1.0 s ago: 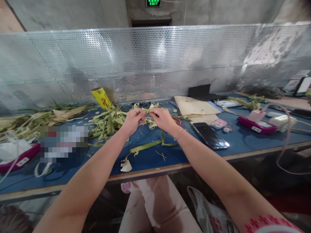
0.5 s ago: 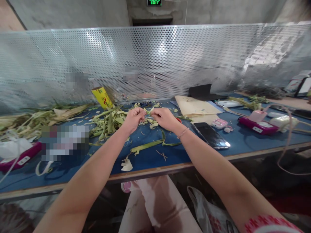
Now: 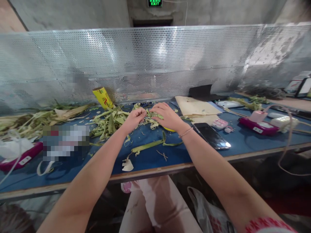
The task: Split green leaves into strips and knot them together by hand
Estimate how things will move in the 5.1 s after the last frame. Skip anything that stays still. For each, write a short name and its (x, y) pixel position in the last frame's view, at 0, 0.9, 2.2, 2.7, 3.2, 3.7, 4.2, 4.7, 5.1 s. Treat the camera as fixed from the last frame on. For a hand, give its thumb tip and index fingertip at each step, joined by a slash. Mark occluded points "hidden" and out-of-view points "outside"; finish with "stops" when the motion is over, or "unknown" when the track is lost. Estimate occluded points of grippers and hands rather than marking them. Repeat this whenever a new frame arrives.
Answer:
thin green leaf strip: (151, 115) (148, 114) (148, 114) (140, 111) (143, 113) (144, 119) stops
left hand: (149, 113)/(144, 117) (148, 121)/(148, 122) (149, 115)/(149, 114) (142, 110)/(143, 109) (141, 109)/(144, 112) (145, 116)/(143, 117) (148, 115)/(144, 118) (150, 116)/(148, 118) (148, 118)/(147, 118)
right hand: (153, 116)/(150, 113) (153, 117)/(152, 121) (150, 116)/(152, 117) (155, 111)/(154, 113) (154, 116)/(150, 115) (145, 120)/(147, 119) (150, 114)/(151, 119) stops

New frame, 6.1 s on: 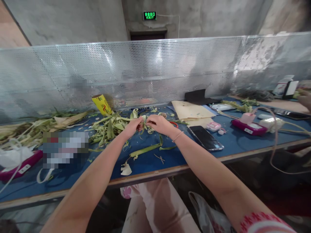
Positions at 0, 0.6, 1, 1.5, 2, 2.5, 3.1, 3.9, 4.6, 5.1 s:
thin green leaf strip: (144, 123) (140, 127) (141, 127) (144, 128) (144, 119) (145, 120) (145, 122) (146, 129) (142, 129) (129, 130)
left hand: (145, 117)/(140, 127) (142, 115)/(142, 121) (138, 112)/(140, 118) (140, 112)/(141, 118) (142, 114)/(141, 117) (141, 119)/(144, 118) (145, 119)/(146, 121) (145, 118)/(145, 126) (140, 117)/(138, 122) (124, 114)/(125, 115)
right hand: (146, 123)/(147, 126) (144, 124)/(145, 127) (144, 122)/(144, 123) (149, 117)/(149, 118) (147, 117)/(153, 114) (148, 118)/(153, 122) (146, 118)/(150, 122) (149, 120)/(150, 123) (146, 123)/(146, 127) (157, 118)/(154, 118)

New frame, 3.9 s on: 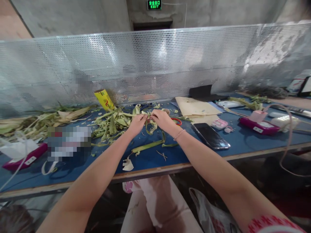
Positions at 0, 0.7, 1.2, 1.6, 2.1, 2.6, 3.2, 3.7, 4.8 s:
thin green leaf strip: (149, 125) (144, 124) (130, 125) (132, 129) (142, 131) stops
long pale green leaf: hidden hidden (153, 120) (153, 120) (158, 116) (156, 117) (158, 117) (153, 121) (150, 130)
left hand: (148, 114)/(147, 122) (142, 112)/(140, 118) (126, 109)/(127, 110) (127, 112)/(132, 116) (128, 119)/(131, 115) (130, 122)/(135, 118) (150, 123)/(157, 120) (147, 112)/(147, 113) (150, 115)/(145, 114)
right hand: (151, 116)/(152, 119) (148, 119)/(148, 123) (160, 114)/(157, 114) (155, 124)/(154, 125) (165, 112)/(161, 106) (161, 114)/(157, 110) (154, 109)/(154, 111) (147, 114)/(148, 120) (150, 112)/(150, 113)

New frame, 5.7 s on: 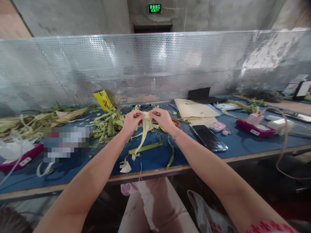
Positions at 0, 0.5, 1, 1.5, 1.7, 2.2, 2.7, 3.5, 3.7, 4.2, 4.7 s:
left hand: (146, 115)/(144, 114) (147, 116)/(146, 114) (146, 118)/(146, 118) (146, 120)/(148, 120) (147, 119)/(148, 120) (147, 118)/(146, 118) stops
right hand: (149, 115)/(148, 114) (148, 116)/(146, 116) (150, 117)/(148, 118) (148, 113)/(150, 116) (148, 115)/(150, 116) (147, 118)/(149, 118) (147, 117)/(147, 117) (149, 117)/(151, 118) (149, 115)/(152, 116) (148, 113)/(149, 118) (147, 118)/(149, 121)

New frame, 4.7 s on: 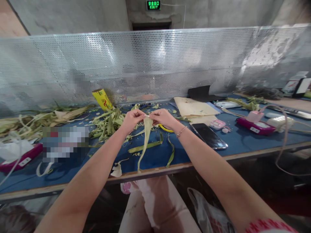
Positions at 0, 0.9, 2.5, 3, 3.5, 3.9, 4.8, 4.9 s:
left hand: (148, 115)/(145, 116) (149, 122)/(148, 121) (143, 117)/(146, 118) (143, 116)/(146, 117) (144, 117)/(146, 119) (146, 117)/(146, 118) stops
right hand: (147, 117)/(149, 120) (149, 121)/(148, 126) unknown

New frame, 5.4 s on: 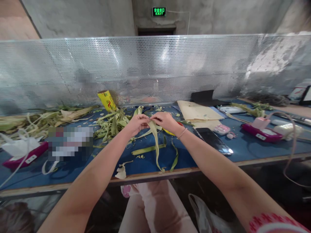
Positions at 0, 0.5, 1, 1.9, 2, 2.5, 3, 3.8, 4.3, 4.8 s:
long pale green leaf: (155, 136) (155, 136) (157, 136) (160, 134) (160, 134) (160, 136) (159, 135) (160, 136) (160, 135) (163, 134)

